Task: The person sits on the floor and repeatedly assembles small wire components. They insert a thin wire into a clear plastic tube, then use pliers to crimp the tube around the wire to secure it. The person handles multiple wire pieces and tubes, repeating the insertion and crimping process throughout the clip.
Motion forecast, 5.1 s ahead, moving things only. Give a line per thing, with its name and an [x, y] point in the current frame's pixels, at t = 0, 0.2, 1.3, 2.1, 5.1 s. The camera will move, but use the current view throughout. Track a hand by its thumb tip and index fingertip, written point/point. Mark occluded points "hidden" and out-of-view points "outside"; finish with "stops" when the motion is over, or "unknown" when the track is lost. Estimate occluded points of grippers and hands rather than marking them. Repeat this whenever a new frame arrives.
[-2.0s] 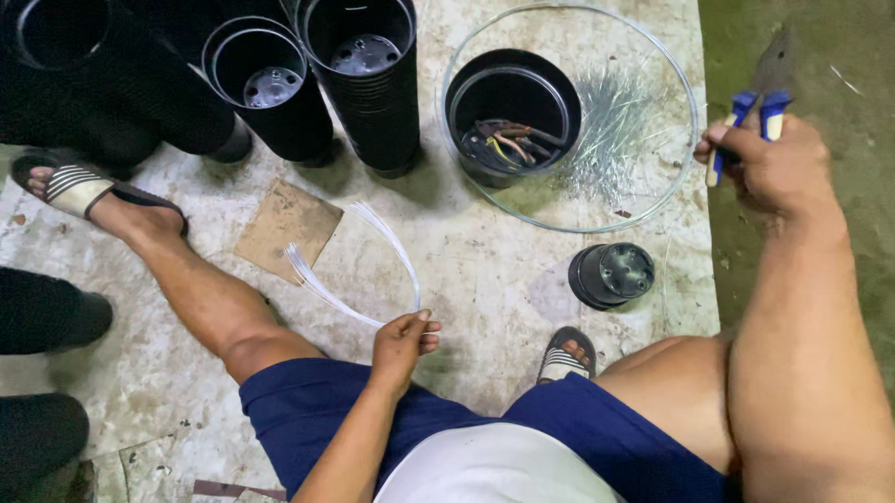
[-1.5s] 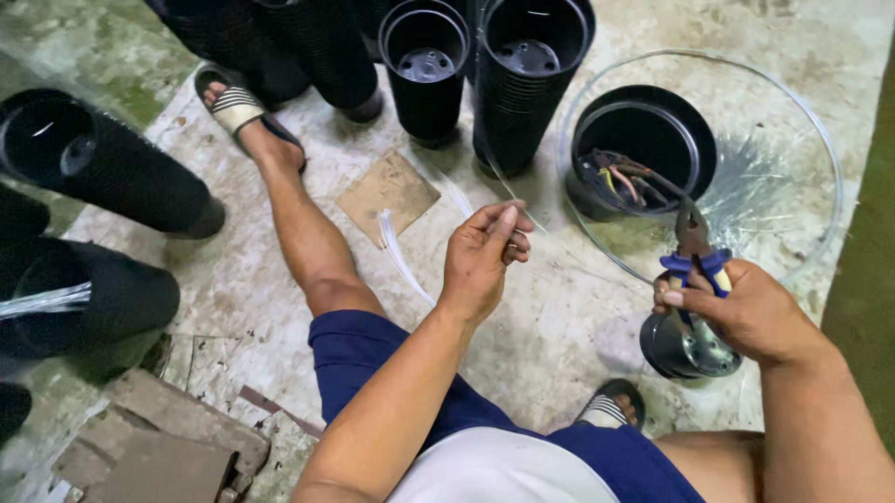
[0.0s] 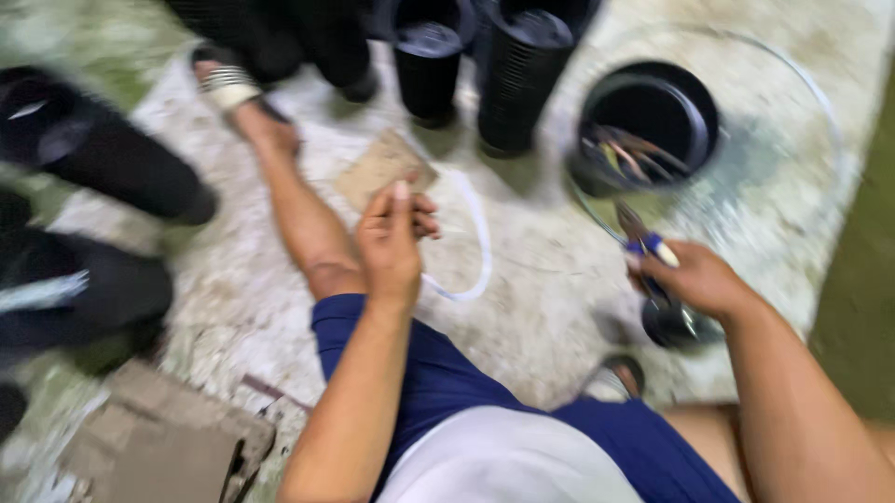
pliers with blue and cream handles: [645, 246] [679, 224] [711, 284] stops
thin silver wire: [482, 251] [491, 255] [489, 262] outside hidden
left hand: [400, 191]/[417, 175] [424, 193]/[439, 179] [427, 210]/[440, 201] [231, 43]/[231, 32] [462, 286]/[466, 287]
right hand: [632, 263]/[637, 274] [674, 230]/[679, 247] [553, 293]/[550, 252] [867, 149]/[845, 148] unknown

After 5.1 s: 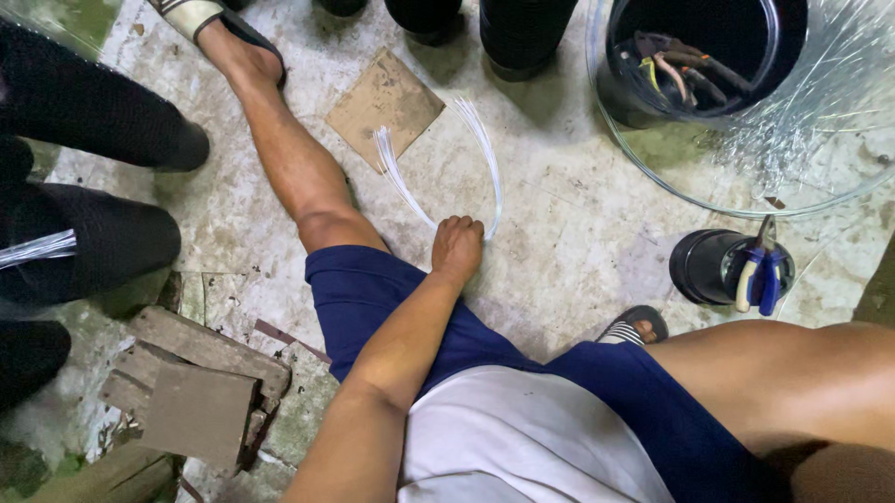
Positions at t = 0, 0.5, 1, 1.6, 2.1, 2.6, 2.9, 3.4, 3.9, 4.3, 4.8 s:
pliers with blue and cream handles: [762, 260] [762, 260] [762, 260] [762, 260] [762, 260] [762, 260] [762, 260] [762, 260] [756, 252] [762, 191] [617, 290]
thin silver wire: hidden [473, 185] [539, 214] [586, 268] [581, 294] [421, 225] [442, 245] [488, 246] [532, 247] [504, 263] [492, 280]
left hand: [475, 234]/[479, 235] [476, 184]/[476, 178] [531, 231]/[537, 219] [404, 219]/[289, 187] [333, 143]/[359, 114] [359, 126]/[385, 107] [394, 139]/[417, 127] [478, 157]/[493, 136] [557, 213]/[572, 198] [542, 220]/[556, 188] [529, 249]/[545, 207]

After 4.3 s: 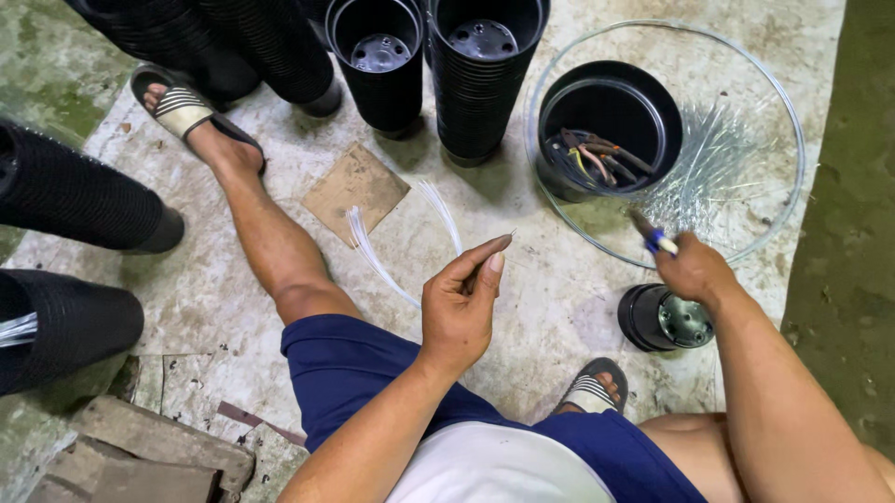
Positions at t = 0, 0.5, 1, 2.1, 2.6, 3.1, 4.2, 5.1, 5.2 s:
pliers with blue and cream handles: [657, 242] [557, 281] [558, 280] [558, 279] [556, 286] [582, 277] [551, 277] [547, 273] [550, 268]
thin silver wire: [475, 300] [468, 307] [468, 306] [470, 305] [470, 305] [468, 306] [470, 325] [463, 328] [463, 329]
left hand: [501, 263]/[509, 241] [494, 279]/[502, 248] stops
right hand: [655, 259]/[675, 249] [563, 297]/[555, 287] [563, 294]/[558, 284] [555, 299]/[548, 286] [551, 297]/[550, 281] [599, 290]/[604, 282] [532, 326]/[547, 296] [541, 293]/[542, 269] [538, 292]/[541, 275]

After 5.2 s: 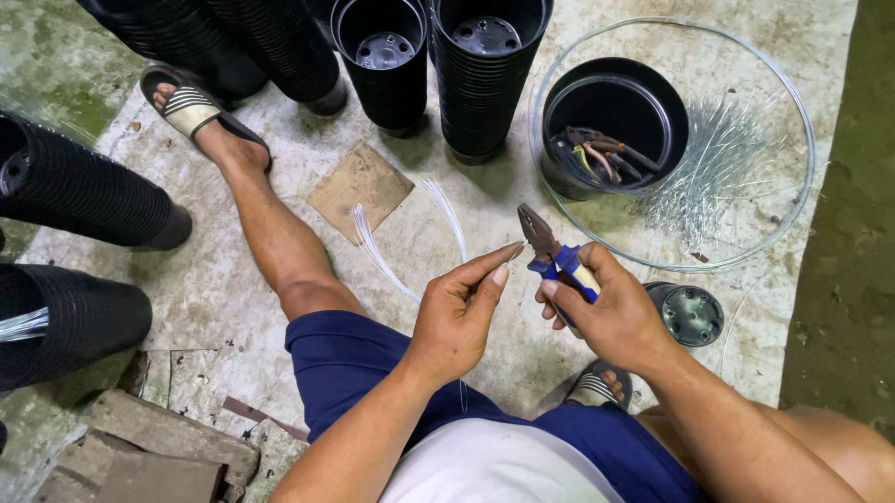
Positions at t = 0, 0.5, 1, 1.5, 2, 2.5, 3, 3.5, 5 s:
pliers with blue and cream handles: [557, 261] [555, 267] [558, 269] [562, 273] [588, 239] [672, 257] [683, 297] hidden [743, 312]
thin silver wire: [468, 321] [470, 321] [469, 322] [471, 323] [470, 322] [468, 329] [465, 329] [471, 318] [477, 282]
left hand: [505, 274]/[520, 247] [506, 276]/[520, 248] [504, 276]/[519, 250] [505, 279]/[521, 253] [510, 278]/[524, 253] [497, 271]/[510, 264] [497, 261]/[509, 256] [509, 261]/[517, 252] [452, 231]/[467, 220]
right hand: [544, 287]/[547, 270] [546, 289]/[544, 288] [549, 287]/[555, 276] [551, 288]/[564, 281] [570, 256]/[575, 259] [668, 271]/[692, 255] [664, 318]/[708, 296] [627, 253]/[645, 229] [486, 306]/[486, 284]

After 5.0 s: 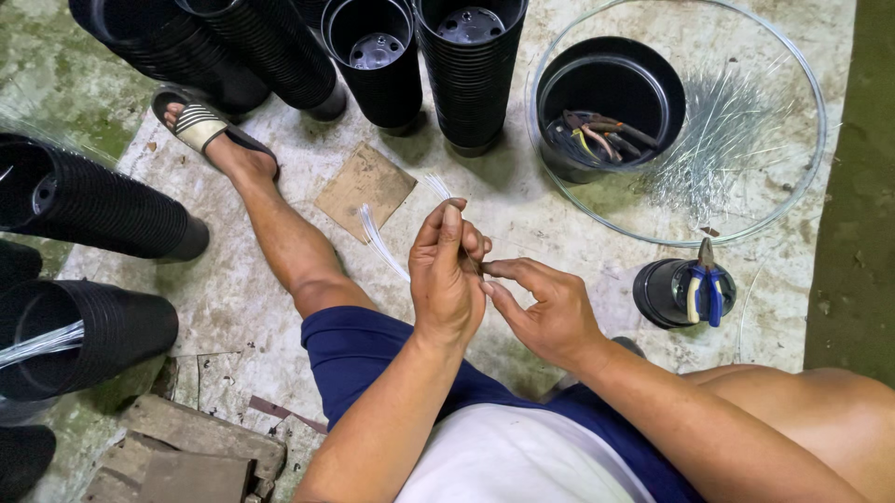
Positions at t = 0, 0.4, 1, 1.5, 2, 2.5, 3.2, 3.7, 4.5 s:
thin silver wire: [478, 265] [480, 266] [469, 276] [475, 280] [465, 295] [467, 290] [509, 242] [471, 288] [470, 300]
left hand: [450, 217]/[464, 205] [454, 217]/[468, 207] [376, 212]/[391, 207] [252, 249]/[263, 228] [218, 297]/[232, 298] [233, 275]/[245, 271] [499, 274]/[490, 255] [533, 267]/[534, 263] [524, 262]/[526, 258]
right hand: [489, 288]/[488, 266] [484, 276]/[486, 268] [510, 292]/[509, 287] [586, 281]/[594, 271] [613, 297]/[627, 290] [607, 300]/[614, 291] [557, 253]/[561, 256] [542, 275]/[542, 274] [541, 263]/[538, 268]

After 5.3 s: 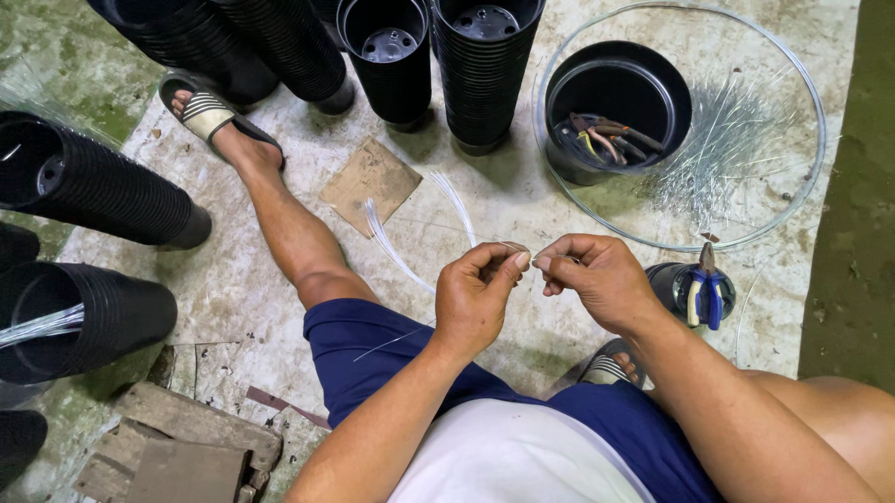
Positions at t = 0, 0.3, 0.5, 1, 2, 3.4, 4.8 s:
thin silver wire: [468, 296] [472, 298] [474, 297] [480, 211] [514, 259] [480, 170] [548, 264]
left hand: [526, 261]/[528, 258] [526, 261]/[528, 260] [525, 267]/[525, 267] [533, 275]/[530, 301] [533, 297]/[525, 307] [539, 299]/[535, 303] [543, 273]/[544, 262]
right hand: [543, 261]/[538, 264] [541, 262]/[537, 267] [539, 266]/[537, 268] [544, 297]/[545, 282] [548, 301]/[545, 300] [549, 302]/[548, 302] [569, 254]/[576, 276]

